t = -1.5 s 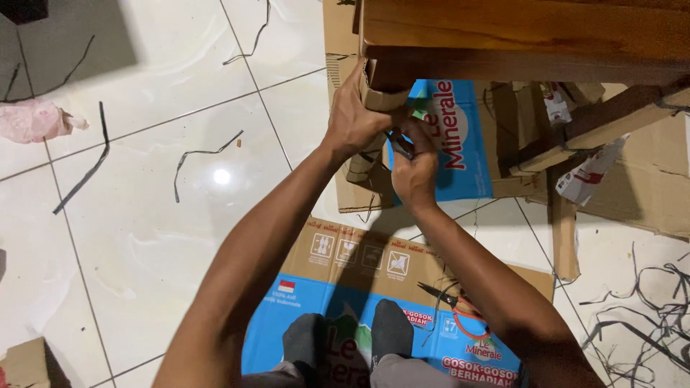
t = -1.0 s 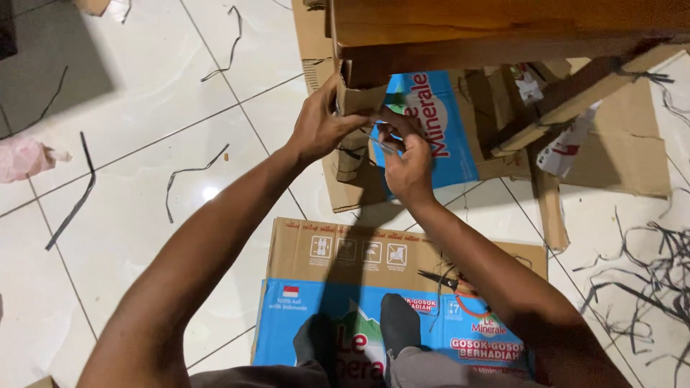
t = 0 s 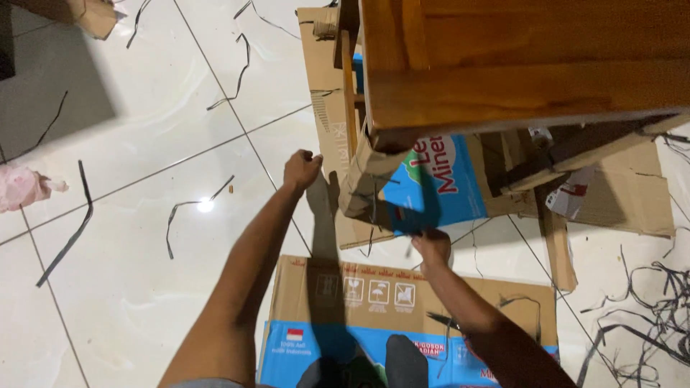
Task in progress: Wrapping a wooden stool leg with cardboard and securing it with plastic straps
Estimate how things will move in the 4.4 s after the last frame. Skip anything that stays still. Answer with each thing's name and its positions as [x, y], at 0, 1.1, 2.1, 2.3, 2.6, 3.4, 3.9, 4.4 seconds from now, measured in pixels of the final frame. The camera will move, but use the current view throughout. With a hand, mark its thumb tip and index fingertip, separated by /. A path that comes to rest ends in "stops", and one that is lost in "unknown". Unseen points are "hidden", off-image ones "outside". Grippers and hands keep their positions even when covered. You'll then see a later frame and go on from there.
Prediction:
wooden stool: [512, 75] [486, 69] [410, 104] [410, 73] [412, 68] [417, 75] [421, 81] [432, 69]
flattened blue and brown cardboard box: [410, 156] [407, 196] [250, 155] [334, 141] [339, 129] [355, 130] [359, 128] [356, 120]
left hand: [320, 155]/[309, 153] [324, 138]/[320, 146] [306, 210]/[308, 223] [330, 196]/[329, 206] [336, 191]/[335, 199] [301, 178]/[298, 184] [324, 197]/[321, 207] [255, 165]/[232, 144]
right hand: [411, 236]/[410, 236] [407, 222]/[405, 225] [436, 210]/[438, 212] [428, 190]/[430, 192] [430, 188]/[433, 191] [453, 200]/[456, 203] [459, 209]/[464, 215] [401, 239]/[400, 229]

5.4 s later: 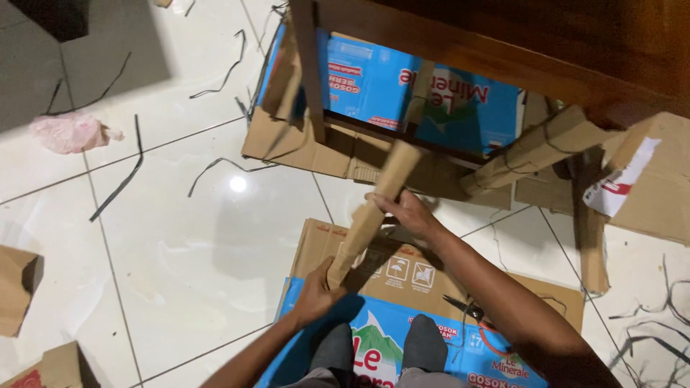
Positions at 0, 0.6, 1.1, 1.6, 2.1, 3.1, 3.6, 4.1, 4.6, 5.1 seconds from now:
folded brown cardboard strip: [372, 213] [414, 158] [413, 180] [388, 148] [406, 142] [399, 136] [403, 135] stops
left hand: [343, 282]/[340, 259] [357, 175]/[331, 162] [373, 192]/[365, 168] [370, 152]/[362, 130] [389, 134]/[385, 113] [363, 132]/[352, 127] [370, 128]/[371, 112] [362, 140]/[364, 123] [374, 144]/[377, 122] [380, 142]/[378, 132]
right hand: [377, 195]/[379, 180] [481, 163]/[481, 147] [465, 181]/[457, 175] [442, 165]/[465, 145] [456, 163]/[463, 149] [432, 154]/[428, 136] [434, 154]/[433, 132] [431, 156]/[433, 137] [434, 157]/[437, 157] [432, 142]/[436, 141]

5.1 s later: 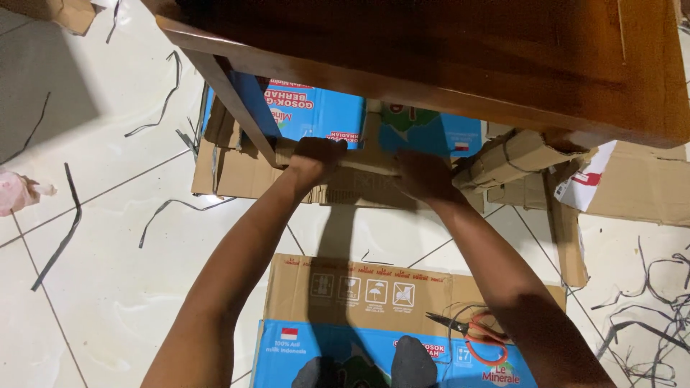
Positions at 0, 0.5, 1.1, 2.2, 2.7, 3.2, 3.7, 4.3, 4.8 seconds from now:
long black plastic strap: hidden hidden hidden [271, 201] [304, 237] [317, 266] [317, 302] [339, 316] [353, 285]
left hand: [340, 165]/[337, 153] [341, 165]/[335, 156] [300, 202]/[309, 176] [286, 255]/[282, 258] [358, 323]/[362, 310] [284, 258]/[277, 260] [249, 233]/[266, 243] [378, 369]/[381, 363] outside
right hand: [392, 165]/[397, 161] [381, 172]/[392, 168] [381, 177]/[395, 150] [343, 253]/[337, 237] [360, 223]/[352, 221] [356, 289]/[355, 291] [365, 366]/[378, 355] [314, 286]/[304, 282] [358, 297]/[350, 287]

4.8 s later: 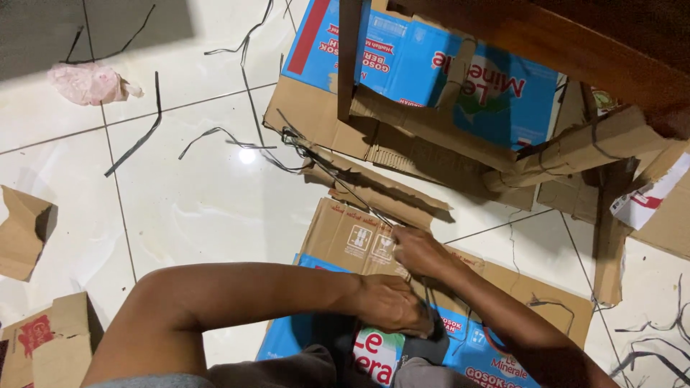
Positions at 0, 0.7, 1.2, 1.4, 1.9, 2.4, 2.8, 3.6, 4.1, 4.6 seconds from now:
long black plastic strap: [399, 237] [394, 257] [413, 279] [439, 301] [425, 223] [436, 217] [440, 218] [472, 227] [452, 210] [459, 222]
left hand: [424, 337]/[413, 329] [369, 258]/[378, 231] [402, 296]/[398, 286] [416, 345]/[443, 321] [350, 200]/[349, 205] [339, 161]/[338, 166] [357, 179]/[353, 180] [357, 183]/[348, 186] [405, 205]/[405, 204] [402, 179]/[394, 190]
right hand: [396, 252]/[389, 243] [417, 256]/[411, 262] [479, 195]/[474, 198] [465, 188]/[458, 186] [495, 209]/[500, 207] [542, 222]/[543, 225] [515, 238]/[538, 209] [620, 252]/[613, 256] [426, 209]/[419, 201] [521, 222]/[522, 230]

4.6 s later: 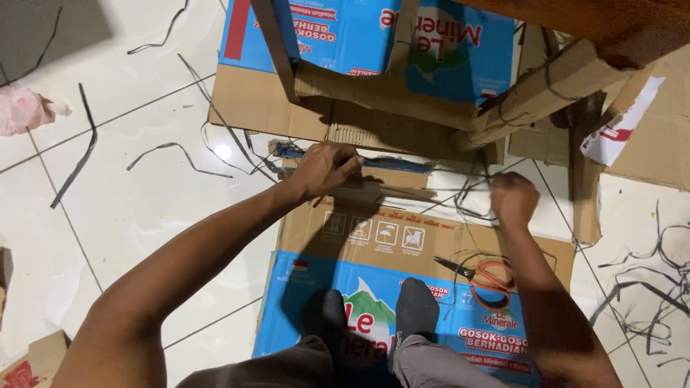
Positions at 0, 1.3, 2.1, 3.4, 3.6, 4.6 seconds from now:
long black plastic strap: [431, 191] [418, 181] [445, 194] [458, 225] [445, 210] [432, 200]
left hand: [361, 158]/[356, 171] [368, 174]/[367, 187] [376, 184]/[371, 194] [461, 225]/[450, 233] [449, 182]/[443, 198] [454, 122]/[450, 101]
right hand: [496, 178]/[498, 186] [466, 165]/[465, 166] [515, 190]/[511, 195] [475, 231]/[470, 232] [444, 241]/[441, 237] [441, 163]/[434, 160]

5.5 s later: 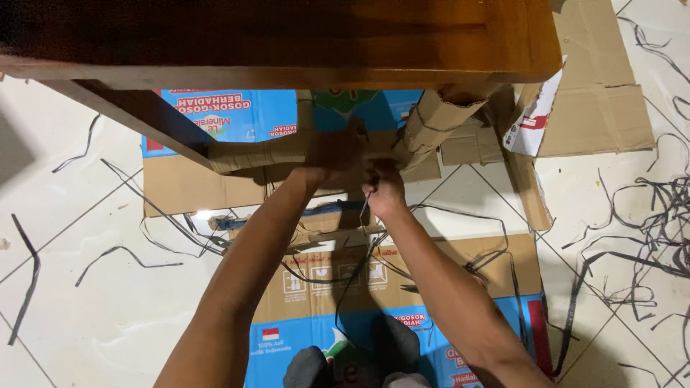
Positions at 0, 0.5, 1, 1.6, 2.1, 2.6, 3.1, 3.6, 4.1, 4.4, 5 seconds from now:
long black plastic strap: [367, 216] [366, 215] [376, 207] [378, 207] [374, 205] [376, 201] [372, 203] [370, 200] stops
left hand: [374, 155]/[370, 138] [377, 149]/[375, 136] [375, 142]/[374, 133] [372, 139]/[373, 133] [362, 149]/[373, 146] [360, 178]/[360, 164] [363, 192]/[368, 185] [357, 176]/[362, 184] [367, 177]/[364, 170] [364, 180]/[365, 177] [360, 188]/[363, 187]
right hand: [377, 160]/[378, 163] [375, 160]/[375, 161] [375, 170]/[373, 171] [370, 161]/[374, 165] [370, 163]/[373, 165] [372, 174]/[372, 169] [369, 176]/[368, 176] [369, 178]/[370, 172] [372, 178]/[370, 173] [372, 180]/[370, 179] [373, 182]/[374, 185]

